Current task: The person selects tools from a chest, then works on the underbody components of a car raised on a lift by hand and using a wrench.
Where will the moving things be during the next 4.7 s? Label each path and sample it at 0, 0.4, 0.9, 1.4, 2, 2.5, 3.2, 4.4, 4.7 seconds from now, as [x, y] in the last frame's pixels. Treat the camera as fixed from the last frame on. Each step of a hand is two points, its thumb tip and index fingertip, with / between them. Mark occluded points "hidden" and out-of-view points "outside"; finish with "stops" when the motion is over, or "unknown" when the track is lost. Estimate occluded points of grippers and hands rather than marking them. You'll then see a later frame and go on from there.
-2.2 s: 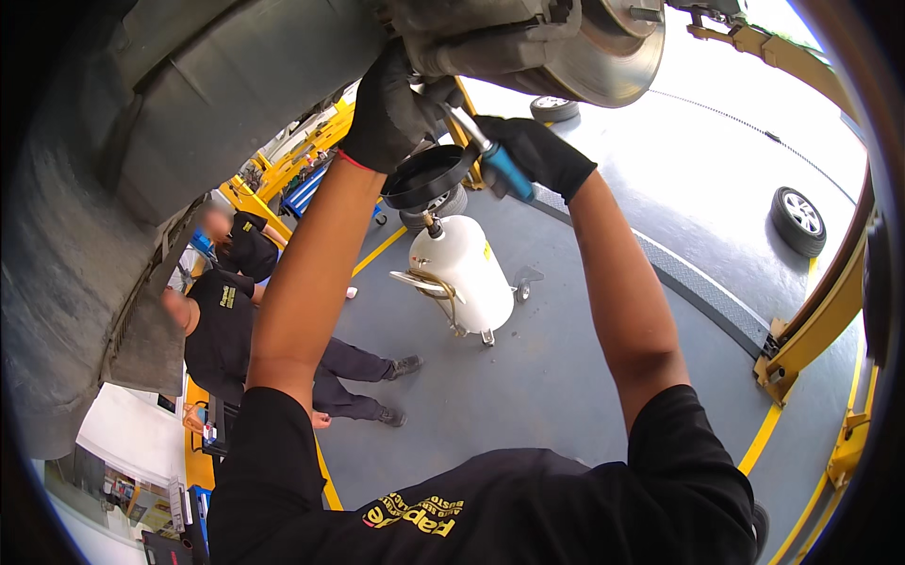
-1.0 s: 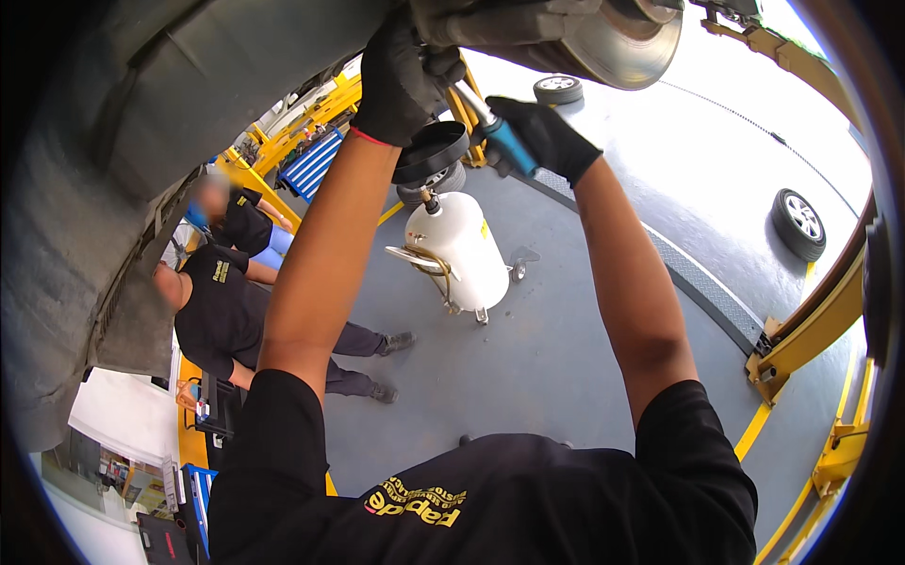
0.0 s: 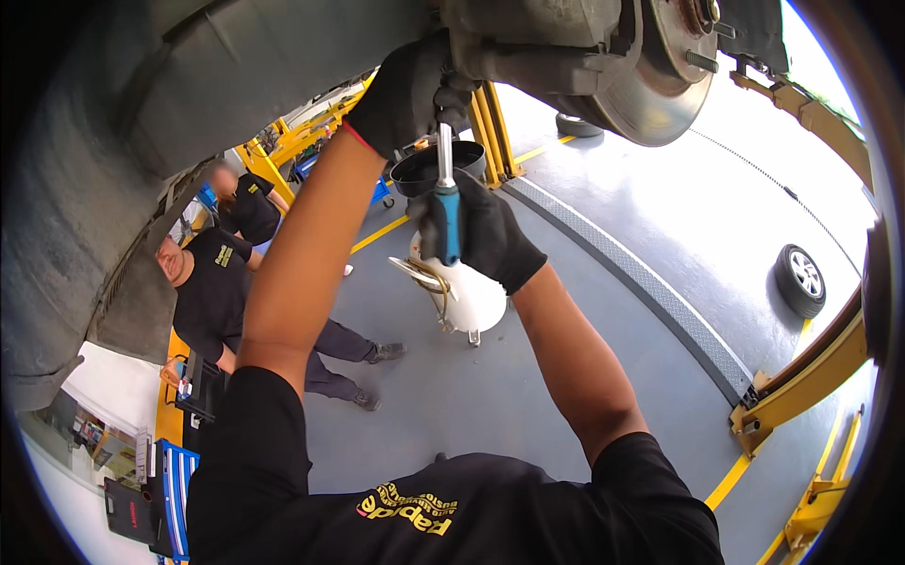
ratchet wrench with blue handle: [447, 184] [493, 168] [452, 172] [500, 168] [547, 220] [449, 422] outside hidden hidden
left hand: [458, 42]/[470, 63] [451, 34]/[472, 47] [473, 45]/[474, 59] [468, 39]/[507, 55] [287, 476]/[304, 480] [314, 550]/[326, 553] unknown
right hand: [465, 171]/[429, 186] [570, 134]/[541, 152] [449, 150]/[412, 161] [510, 154]/[484, 170] [532, 205]/[521, 201] [431, 407]/[437, 412] outside unknown

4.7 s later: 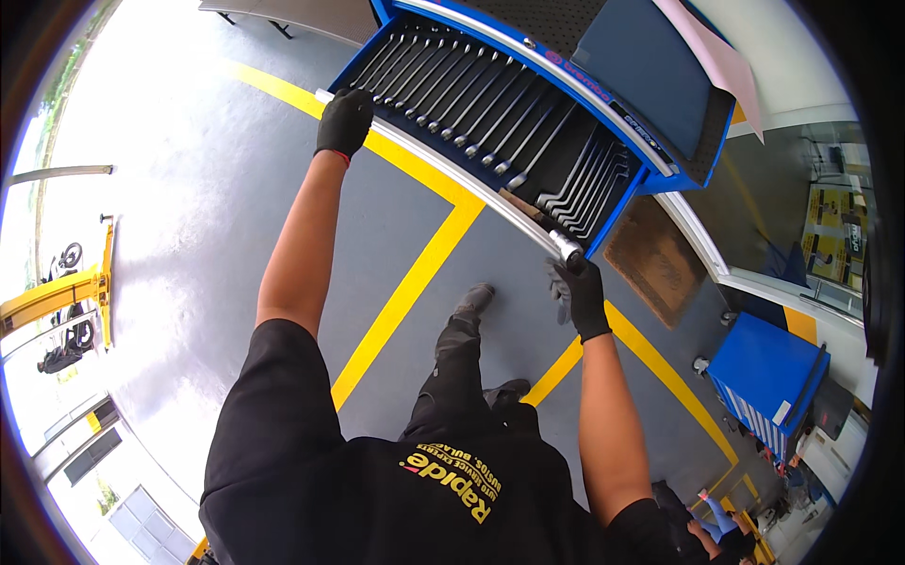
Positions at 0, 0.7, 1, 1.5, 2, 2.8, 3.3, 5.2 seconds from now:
ratchet wrench with blue handle: [567, 277] [564, 301] [558, 305] [550, 306] [548, 315] [674, 531] outside outside
blue tool chest drawer of wrenches: [474, 130] [476, 139] [471, 139] [466, 141] [469, 149] stops
small silver combination wrench: hidden hidden hidden hidden hidden [686, 513] outside outside
left hand: [368, 103]/[371, 102] [356, 110]/[350, 110] [363, 123]/[355, 113] [351, 128]/[345, 126] [348, 124]/[340, 123] [666, 486]/[669, 484] outside outside
right hand: [550, 267]/[547, 263] [548, 266]/[546, 263] [542, 273]/[539, 269] [532, 271]/[530, 273] [534, 277]/[531, 285] [695, 534]/[703, 517] outside outside

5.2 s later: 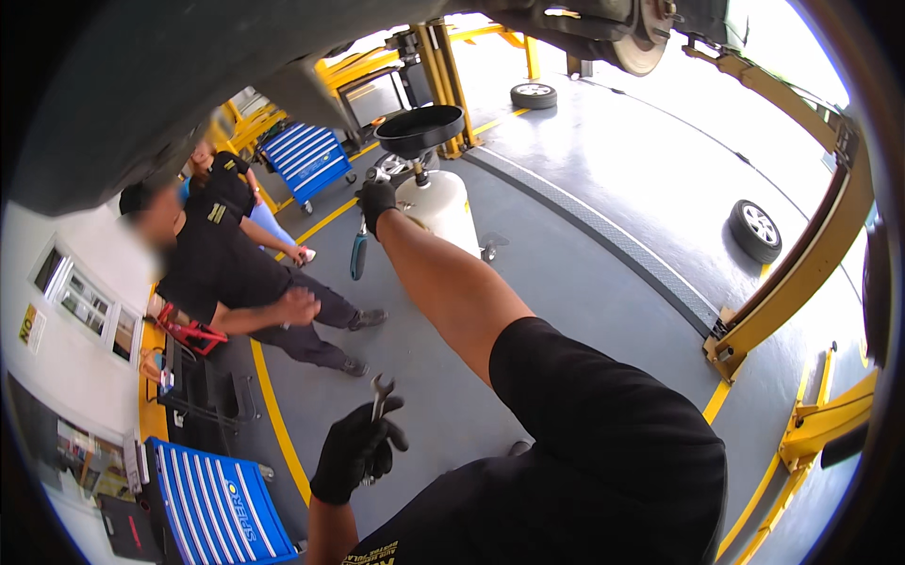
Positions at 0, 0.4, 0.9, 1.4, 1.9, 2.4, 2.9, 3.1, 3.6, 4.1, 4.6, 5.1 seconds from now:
ratchet wrench with blue handle: [368, 223] [334, 216] hidden hidden hidden hidden hidden hidden hidden hidden hidden hidden
small silver combination wrench: [376, 424] outside outside hidden hidden hidden hidden hidden hidden hidden hidden hidden
left hand: [385, 418]/[401, 402] [328, 556]/[336, 545] outside unknown
right hand: [369, 194]/[368, 193] [339, 201]/[349, 197] outside outside outside unknown

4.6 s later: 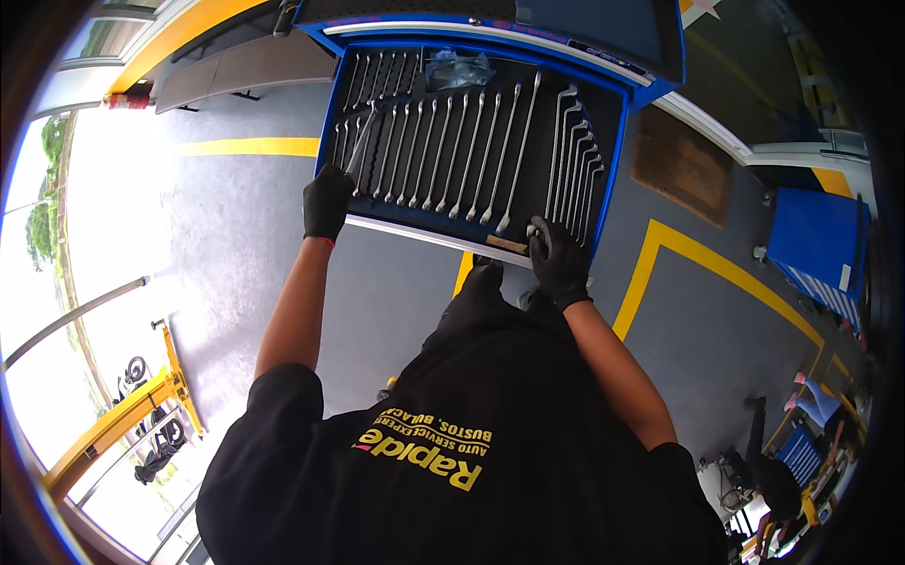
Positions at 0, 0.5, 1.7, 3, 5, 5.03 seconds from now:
medium silver combination wrench: [359, 143] [369, 153] [350, 154] [709, 492] outside outside
left hand: [347, 182]/[343, 185] [359, 193]/[350, 195] [332, 188]/[334, 192] [709, 496]/[703, 492] outside outside
right hand: [537, 237]/[537, 220] [536, 236]/[537, 220] [540, 220]/[542, 207] [708, 500]/[713, 491] unknown

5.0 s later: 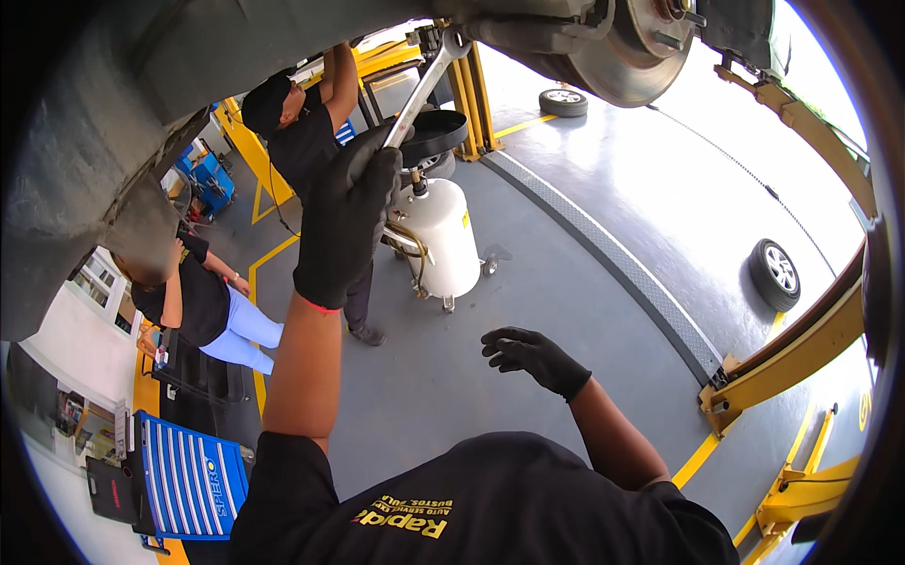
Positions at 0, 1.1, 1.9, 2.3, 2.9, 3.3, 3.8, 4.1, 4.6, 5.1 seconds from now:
medium silver combination wrench: [416, 105] [412, 100] [412, 95] [380, 266] outside hidden hidden hidden hidden hidden
left hand: [390, 152]/[396, 141] [389, 149]/[399, 148] [384, 143]/[393, 134] [362, 318]/[377, 311] outside unknown

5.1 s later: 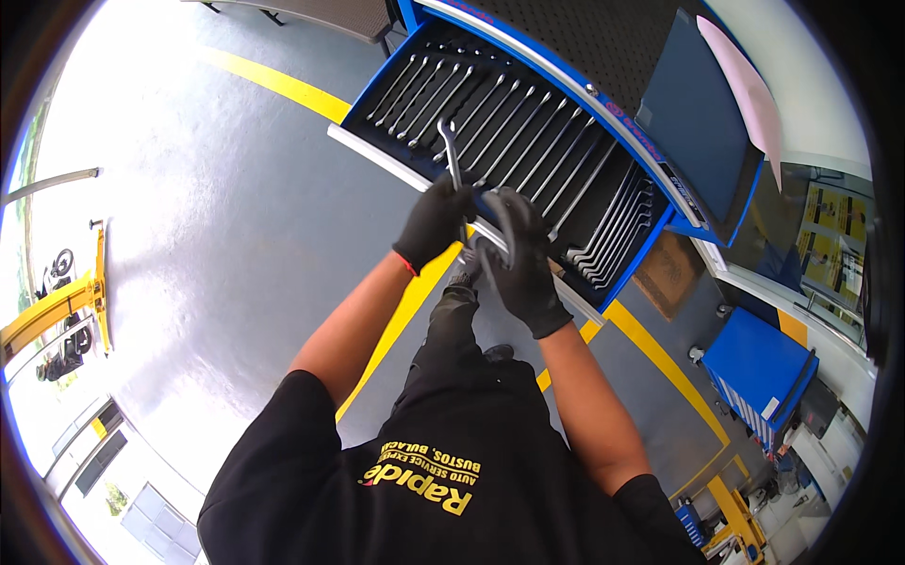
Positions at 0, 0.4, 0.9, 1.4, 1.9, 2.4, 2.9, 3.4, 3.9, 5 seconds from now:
medium silver combination wrench: [457, 184] [430, 129] [421, 124] [421, 124] hidden hidden hidden hidden hidden hidden
larger silver combination wrench: hidden [441, 141] [441, 141] [441, 141] [581, 228] [632, 507] [634, 540] outside outside outside
left hand: [471, 190]/[476, 185] [432, 140]/[425, 142] [426, 132]/[414, 125] [405, 182]/[407, 172] [516, 274]/[514, 271] [554, 356]/[542, 353] [627, 346]/[620, 341] [638, 517]/[634, 512] outside outside
right hand: [487, 244]/[496, 198] [495, 283]/[502, 258] [497, 282]/[505, 258] [497, 276]/[507, 257] [615, 376]/[609, 358] [632, 511]/[627, 504] [633, 539]/[632, 533] outside outside outside

